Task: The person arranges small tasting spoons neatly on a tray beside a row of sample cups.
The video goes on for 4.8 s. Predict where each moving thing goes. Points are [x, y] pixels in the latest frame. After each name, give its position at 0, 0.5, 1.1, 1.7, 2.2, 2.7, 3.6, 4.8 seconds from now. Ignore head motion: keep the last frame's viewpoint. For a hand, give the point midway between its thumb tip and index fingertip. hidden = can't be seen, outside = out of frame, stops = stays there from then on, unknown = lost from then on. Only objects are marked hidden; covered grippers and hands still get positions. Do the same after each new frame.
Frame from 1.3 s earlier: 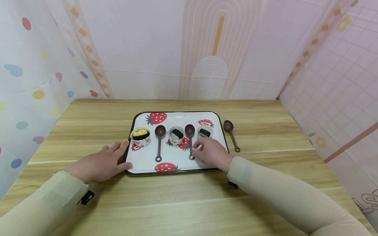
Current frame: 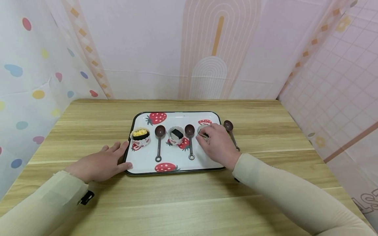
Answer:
right hand: [189, 136] [189, 130] [189, 132] [191, 133] [196, 132] [207, 132] [224, 137] [227, 150]

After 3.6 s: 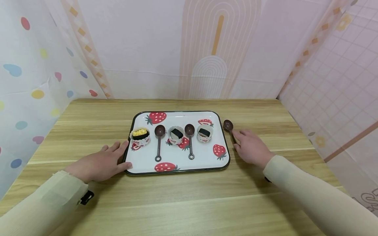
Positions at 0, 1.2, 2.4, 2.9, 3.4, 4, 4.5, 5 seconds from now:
right hand: [224, 136] [227, 150] [228, 149] [228, 149] [229, 147] [226, 144] [222, 143] [220, 146]

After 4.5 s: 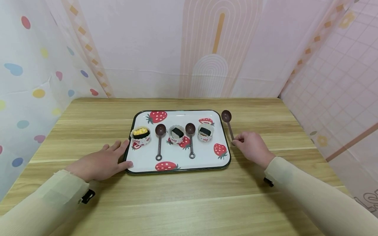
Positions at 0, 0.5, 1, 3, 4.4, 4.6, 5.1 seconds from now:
brown tasting spoon: [230, 128] [227, 130] [224, 134] [216, 138] stops
right hand: [223, 143] [221, 145] [218, 149] [211, 154] [211, 151] stops

